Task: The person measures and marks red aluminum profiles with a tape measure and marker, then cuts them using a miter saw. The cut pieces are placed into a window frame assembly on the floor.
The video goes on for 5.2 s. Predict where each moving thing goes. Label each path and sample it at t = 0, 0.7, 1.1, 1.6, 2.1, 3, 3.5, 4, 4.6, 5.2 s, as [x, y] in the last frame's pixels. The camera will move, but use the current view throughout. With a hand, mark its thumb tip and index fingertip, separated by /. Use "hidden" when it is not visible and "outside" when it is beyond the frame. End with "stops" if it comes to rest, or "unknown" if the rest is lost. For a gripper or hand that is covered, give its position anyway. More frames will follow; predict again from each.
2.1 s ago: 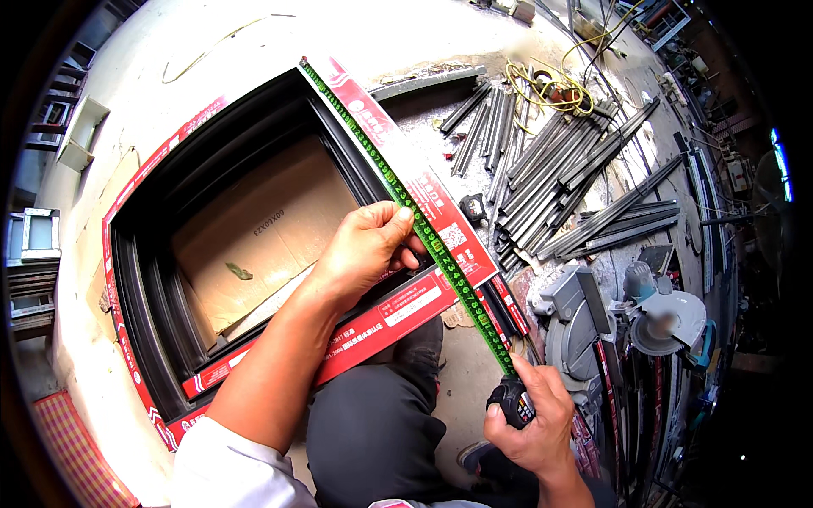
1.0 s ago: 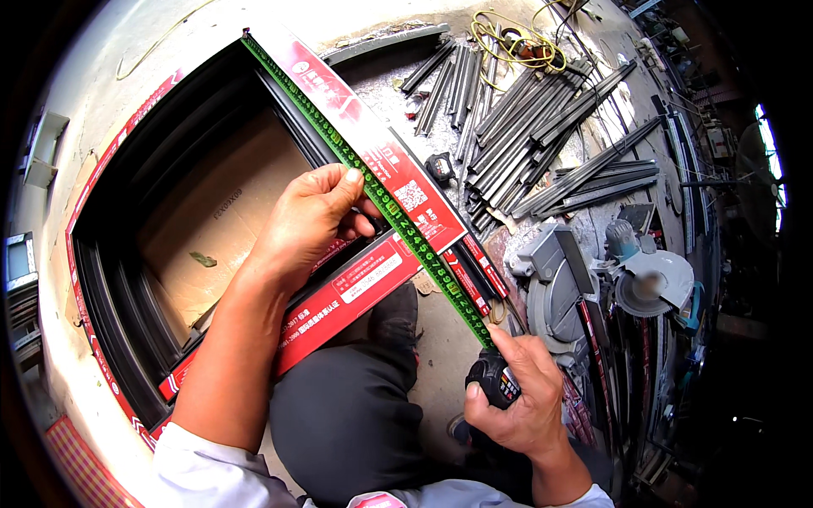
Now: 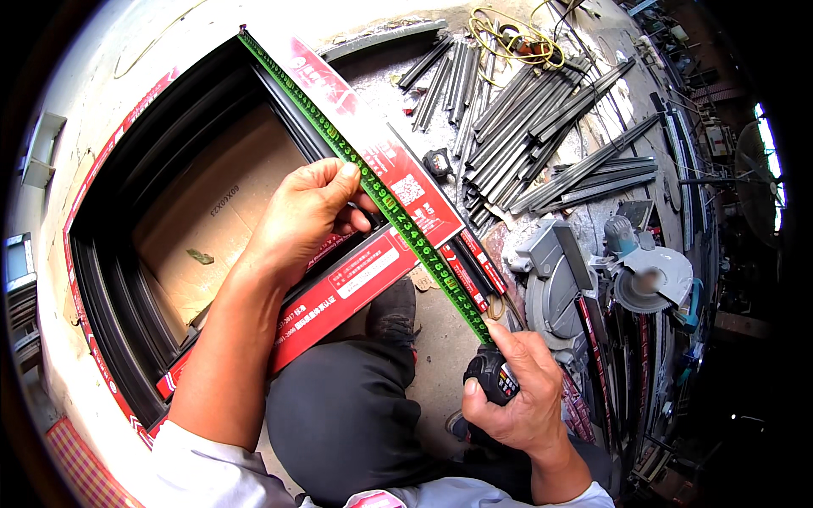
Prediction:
black tape measure with green blade: [492, 373] [490, 376] [493, 375] [495, 377] [494, 374] [591, 410] [560, 401] [507, 386] [518, 393] [518, 393]
long red aluminum profile: [596, 356] [596, 356] [596, 356] [596, 356] [596, 356] [596, 356] [596, 356] [596, 356] [585, 356] [575, 351]
left hand: [358, 166]/[371, 190] [358, 165]/[370, 191] [357, 165]/[369, 190] [357, 163]/[366, 188] [347, 153]/[359, 177] [320, 110]/[316, 120] [533, 233]/[533, 225] [503, 303]/[506, 295] [533, 330]/[530, 326] [557, 315]/[545, 314]
right hand: [474, 385]/[495, 324] [473, 383]/[494, 324] [475, 381]/[495, 322] [472, 378]/[494, 322] [466, 376]/[489, 320] [577, 412]/[583, 393] [548, 410]/[550, 390] [493, 394]/[502, 379] [590, 354]/[583, 354] [590, 352]/[585, 351]

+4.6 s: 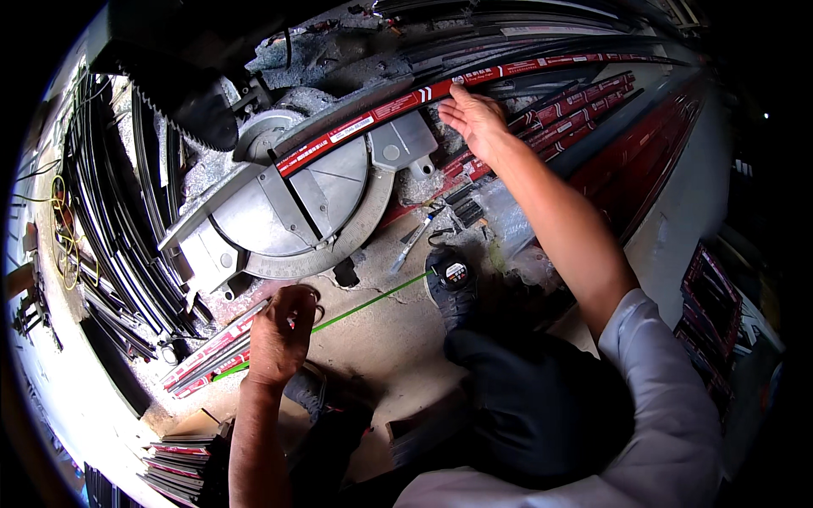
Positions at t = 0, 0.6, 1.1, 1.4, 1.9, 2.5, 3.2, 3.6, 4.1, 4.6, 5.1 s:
black tape measure with green blade: [451, 272] [451, 272] [451, 272] [451, 272] [434, 271] [449, 275] [462, 135] [446, 125] stops
long red aluminum profile: [457, 83] [448, 88] [424, 122] [397, 143] [367, 152] [353, 166] [332, 177] [332, 175] [325, 178] [353, 157] [353, 156]
left hand: [310, 302]/[308, 298] [291, 250]/[298, 252] [260, 222]/[273, 221] [225, 256]/[234, 256] [172, 305]/[176, 302] [174, 306]/[181, 306] [233, 275]/[198, 250] [233, 274]/[210, 255] [210, 291]/[192, 272] [200, 299]/[187, 280] [198, 299]/[186, 279]
right hand: [447, 84]/[446, 92] [448, 75]/[447, 78] [441, 102]/[440, 107] [403, 132]/[408, 143] [427, 284]/[423, 255] [449, 288]/[428, 270] [454, 144]/[441, 133] [458, 127]/[447, 119] [451, 124]/[447, 115] [443, 124]/[443, 115] [442, 127]/[442, 117]

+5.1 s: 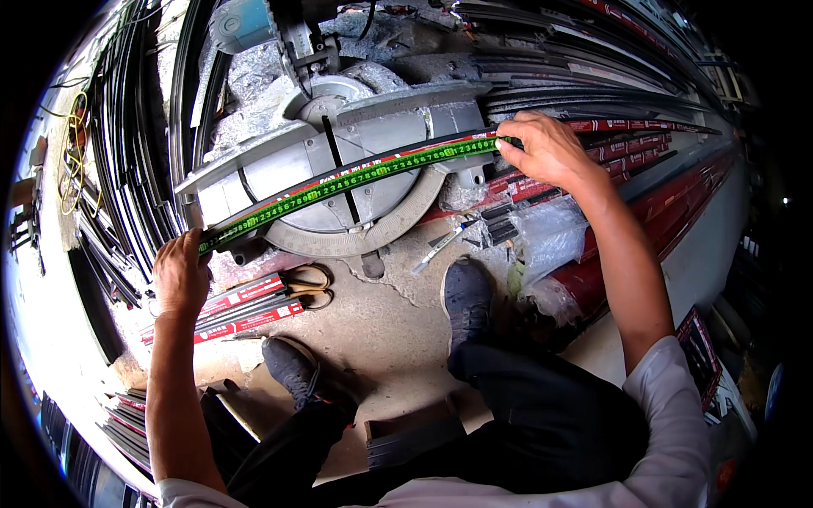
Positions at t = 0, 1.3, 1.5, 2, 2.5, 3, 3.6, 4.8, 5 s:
black tape measure with green blade: [509, 142] [494, 148] [494, 147] [494, 148] [493, 147] [507, 159] [513, 170] stops
long red aluminum profile: [413, 149] [423, 148] [438, 152] stops
white marker with blue end: [437, 249] [437, 249] [437, 249] [437, 249] [437, 249] [437, 249] [437, 249] [456, 204] [438, 202]
left hand: [205, 254]/[197, 229] [203, 262]/[190, 227] [268, 245]/[258, 202] [394, 224]/[378, 166] unknown
right hand: [505, 146]/[507, 136] [487, 150]/[489, 141] [490, 150]/[491, 142] [488, 150]/[490, 141] [487, 149]/[490, 141] [488, 165]/[486, 127] [466, 215]/[471, 201] [470, 195]/[473, 210] [444, 195]/[449, 202]

